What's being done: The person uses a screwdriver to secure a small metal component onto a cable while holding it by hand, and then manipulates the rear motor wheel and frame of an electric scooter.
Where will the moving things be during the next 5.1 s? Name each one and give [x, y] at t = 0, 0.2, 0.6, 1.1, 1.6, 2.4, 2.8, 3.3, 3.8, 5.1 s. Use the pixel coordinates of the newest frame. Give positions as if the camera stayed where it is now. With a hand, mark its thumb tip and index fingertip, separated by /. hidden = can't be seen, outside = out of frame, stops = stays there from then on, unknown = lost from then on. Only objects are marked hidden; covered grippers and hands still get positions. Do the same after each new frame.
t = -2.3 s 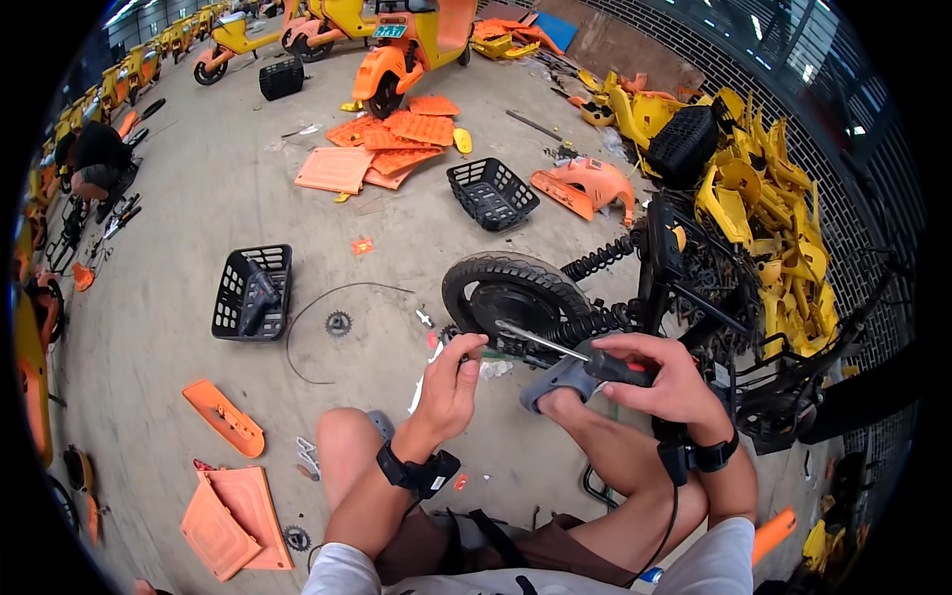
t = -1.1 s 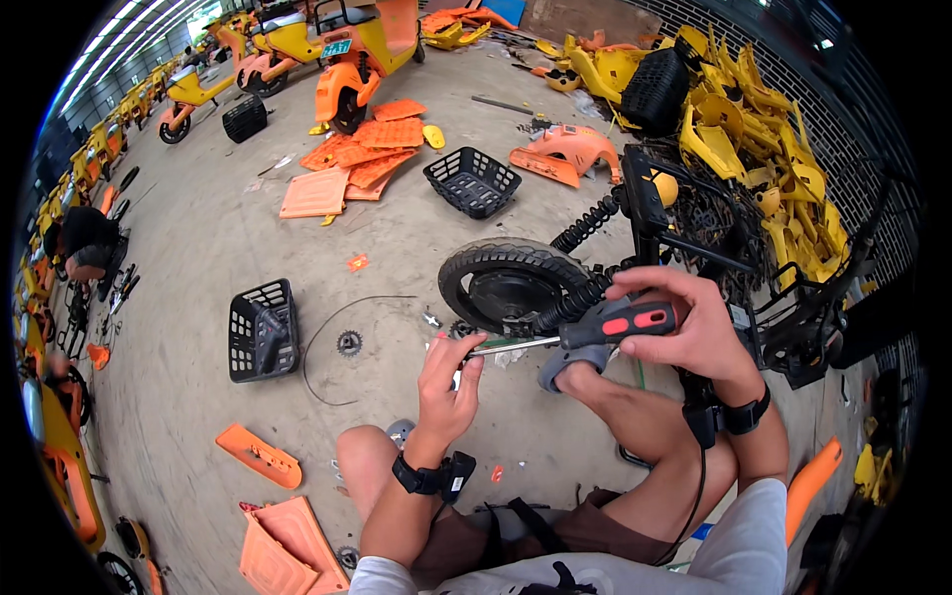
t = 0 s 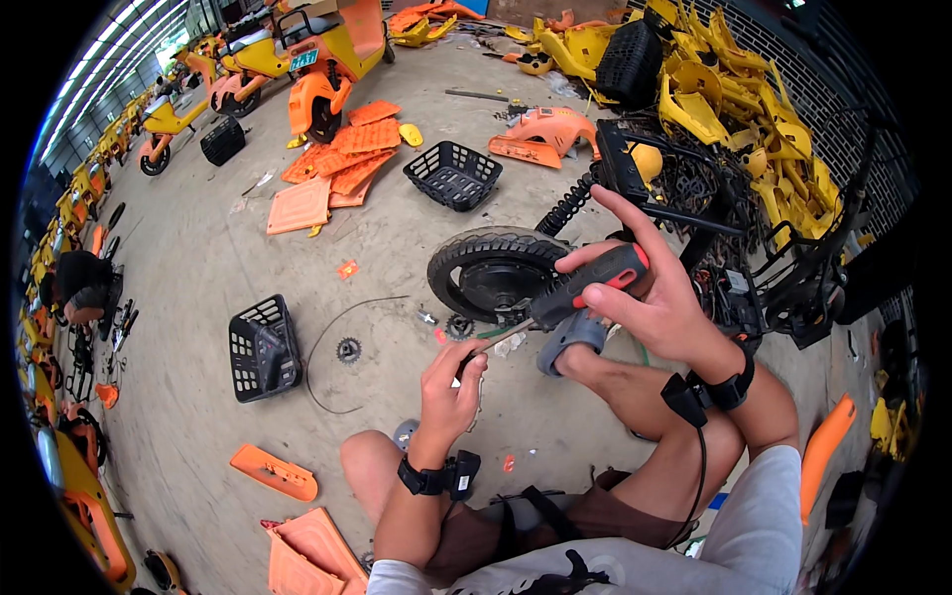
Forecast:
black and red screwdriver: [553, 308] [558, 308] [596, 295] [537, 405] [538, 394] [543, 381] [553, 377] [595, 284] [535, 327] [514, 341]
white plastic part with black cable: [473, 393] [479, 405] [472, 389] [483, 404] [502, 404] [514, 392] [506, 400] [498, 392] [471, 372] [465, 362]
left hand: [484, 357]/[483, 342] [487, 360]/[486, 344] [433, 336]/[445, 326] [419, 334]/[434, 330] [469, 346]/[467, 337] [500, 382]/[502, 372] [486, 377]/[493, 378] [464, 356]/[481, 354] [439, 343]/[450, 331] [430, 341]/[434, 331]
right hand: [589, 295]/[595, 196] [596, 285]/[605, 189] [611, 224]/[617, 183] [483, 391]/[468, 369] [481, 364]/[487, 378] [499, 322]/[497, 343] [499, 329]/[499, 341] [632, 215]/[599, 218] [596, 339]/[588, 303] [552, 361]/[538, 332]

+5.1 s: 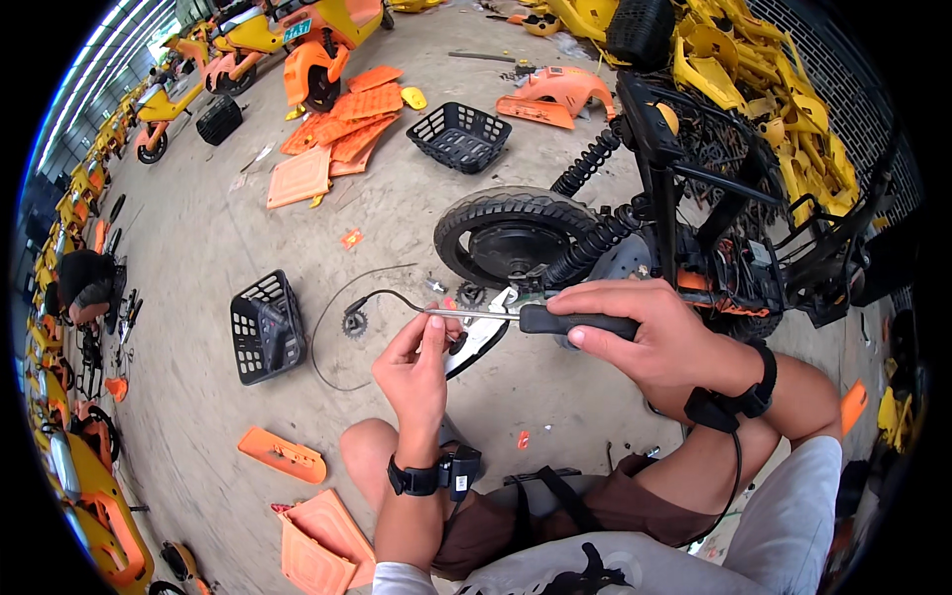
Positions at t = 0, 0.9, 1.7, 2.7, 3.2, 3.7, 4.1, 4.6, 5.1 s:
black and red screwdriver: [534, 318] [538, 321] [537, 328] [546, 272] [544, 299] [539, 307] [539, 283] [542, 258] [536, 259]
white plastic part with black cable: [476, 339] [477, 344] [471, 340] [494, 343] [511, 355] [537, 375] [530, 374] [555, 381] [549, 390]
left hand: [436, 317]/[440, 305] [442, 324]/[443, 315] [439, 328]/[435, 320] [464, 326]/[463, 315] [491, 346]/[491, 330] [506, 358]/[507, 346] [506, 351]/[505, 348] [521, 367]/[527, 354] [517, 366]/[528, 354]
right hand: [578, 343]/[562, 307] [575, 342]/[559, 314] [570, 350]/[555, 319] [579, 280]/[542, 262] [550, 335]/[534, 318] [536, 350]/[520, 323] [531, 318]/[523, 303] [531, 301]/[523, 267] [524, 304]/[518, 269]

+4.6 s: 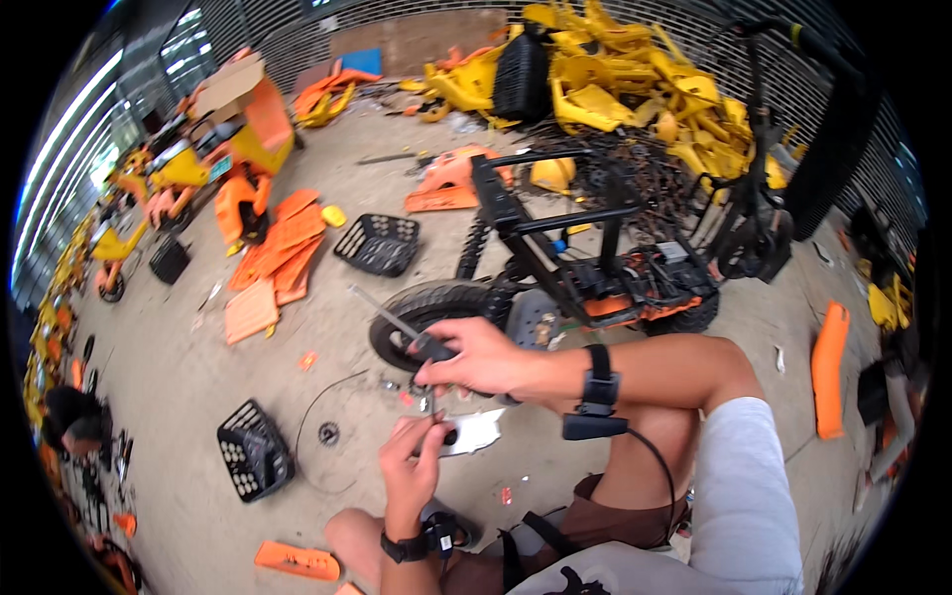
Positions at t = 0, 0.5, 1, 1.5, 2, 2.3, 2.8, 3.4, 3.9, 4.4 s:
black and red screwdriver: [424, 344] [418, 346] [413, 347] [421, 344] [418, 346] [418, 342] [439, 336] [443, 341] [418, 381] [415, 389]
white plastic part with black cable: [466, 433] [464, 440] [463, 440] [468, 441] [464, 437] [464, 435] [471, 428] [451, 426] [440, 428] [440, 432]
left hand: [437, 429]/[440, 418] [437, 430]/[444, 418] [437, 429]/[445, 418] [440, 427]/[449, 416] [437, 426]/[445, 416] [437, 423]/[446, 414] [445, 420]/[453, 412] [428, 412]/[433, 402] [426, 414]/[416, 395] [418, 421]/[408, 402]
right hand: [421, 378]/[414, 354] [416, 382]/[410, 357] [415, 380]/[408, 356] [422, 376]/[416, 355] [415, 378]/[410, 355] [417, 375]/[412, 353] [432, 367]/[429, 350] [436, 368]/[437, 359] [418, 411]/[418, 395] [418, 414]/[416, 400]

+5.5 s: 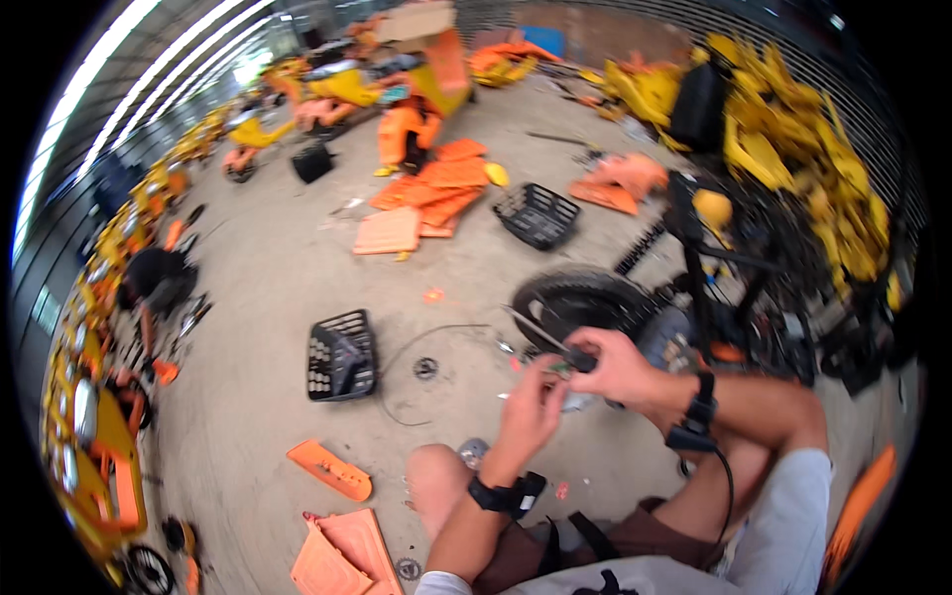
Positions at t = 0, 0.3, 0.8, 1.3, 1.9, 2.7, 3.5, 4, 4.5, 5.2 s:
black and red screwdriver: [574, 357] [566, 359] [581, 343] [622, 359] [606, 363] [599, 373] [590, 379] [588, 385] stops
white plastic part with black cable: [576, 399] [557, 398] [560, 385] [542, 351] [521, 358] [538, 370] [537, 375] [536, 381] [530, 380] [527, 382]
left hand: [563, 386]/[558, 361] [544, 383]/[544, 357] [543, 378]/[535, 348] [509, 351]/[497, 331] [502, 351]/[498, 338] [503, 348]/[515, 347] [503, 349]/[514, 349] [504, 351]/[514, 355] [501, 348]/[509, 358] [503, 349]/[507, 359]
right hand: [563, 382]/[564, 354] [571, 388]/[561, 361] [577, 364]/[571, 351] [631, 374]/[611, 351] [605, 376]/[598, 350] [596, 388]/[586, 372] [599, 392]/[585, 371] [596, 399]/[586, 382] stops

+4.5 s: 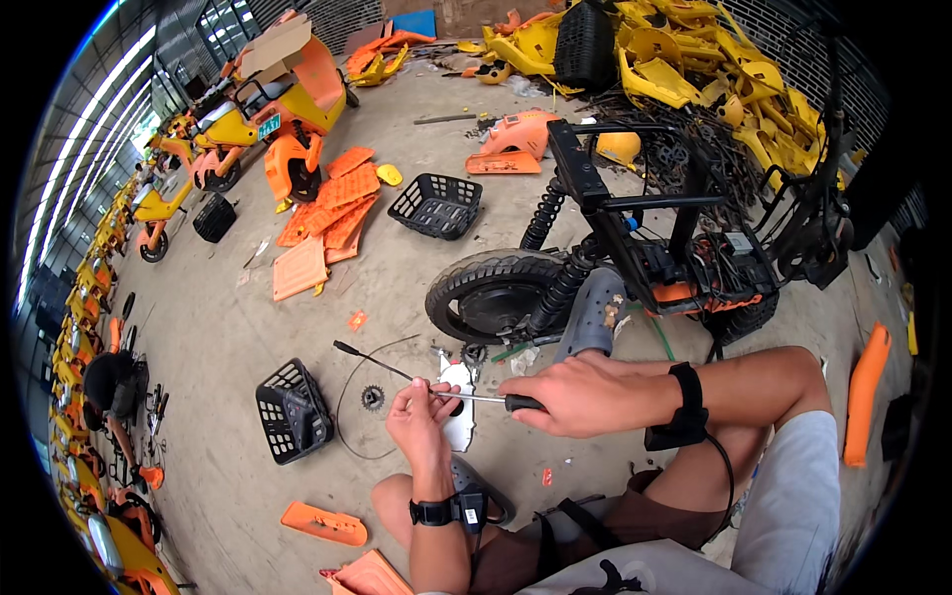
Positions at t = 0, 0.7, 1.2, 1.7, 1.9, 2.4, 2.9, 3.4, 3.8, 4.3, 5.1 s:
black and red screwdriver: [509, 402] [509, 403] [504, 408] [511, 402] [509, 400] [508, 403] [508, 407] [532, 331] [520, 379] [528, 392] [529, 389]
white plastic part with black cable: [457, 403] [453, 407] [449, 409] [452, 409] [451, 407] [455, 408] [461, 409] [461, 398] [471, 406] [472, 407] [489, 406]
left hand: [415, 381]/[428, 386] [415, 382]/[425, 389] [407, 384]/[416, 388] [404, 384]/[416, 385] [400, 386]/[414, 384] [403, 386]/[418, 382] [412, 387]/[425, 383] [419, 383]/[434, 380] [429, 384]/[443, 381] [421, 386]/[436, 383] [445, 381]/[458, 377]
right hand: [526, 419]/[515, 396] [527, 422]/[511, 396] [511, 417]/[502, 411] [527, 420]/[514, 396] [523, 418]/[507, 390] [525, 423]/[512, 398] [520, 422]/[509, 404] [533, 344]/[520, 326] [527, 403]/[517, 380] [529, 406]/[532, 396] [543, 404]/[533, 382]

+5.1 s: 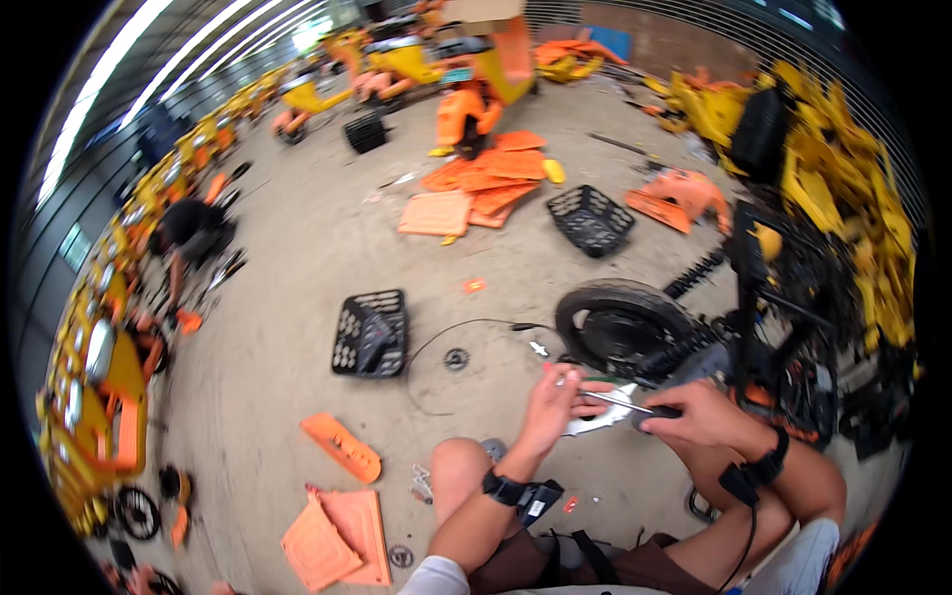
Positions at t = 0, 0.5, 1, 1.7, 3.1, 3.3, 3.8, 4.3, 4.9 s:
black and red screwdriver: [646, 411] [640, 392] [660, 371] [634, 383] [598, 353] [602, 354] [607, 363] [613, 374] [617, 366]
white plastic part with black cable: [601, 411] [606, 410] [611, 427] [593, 434] [606, 396] [617, 388] [618, 403] [621, 411] hidden
left hand: [577, 370]/[587, 373] [587, 366]/[595, 373] [595, 377]/[600, 382] [605, 393]/[615, 378] [612, 399]/[605, 393] [615, 403]/[608, 396] [608, 418]/[600, 403] [611, 423]/[603, 408] [615, 416]/[608, 405]
right hand: [652, 428]/[650, 407] [661, 403]/[655, 406] [632, 392]/[636, 384] [609, 404]/[617, 392] unknown

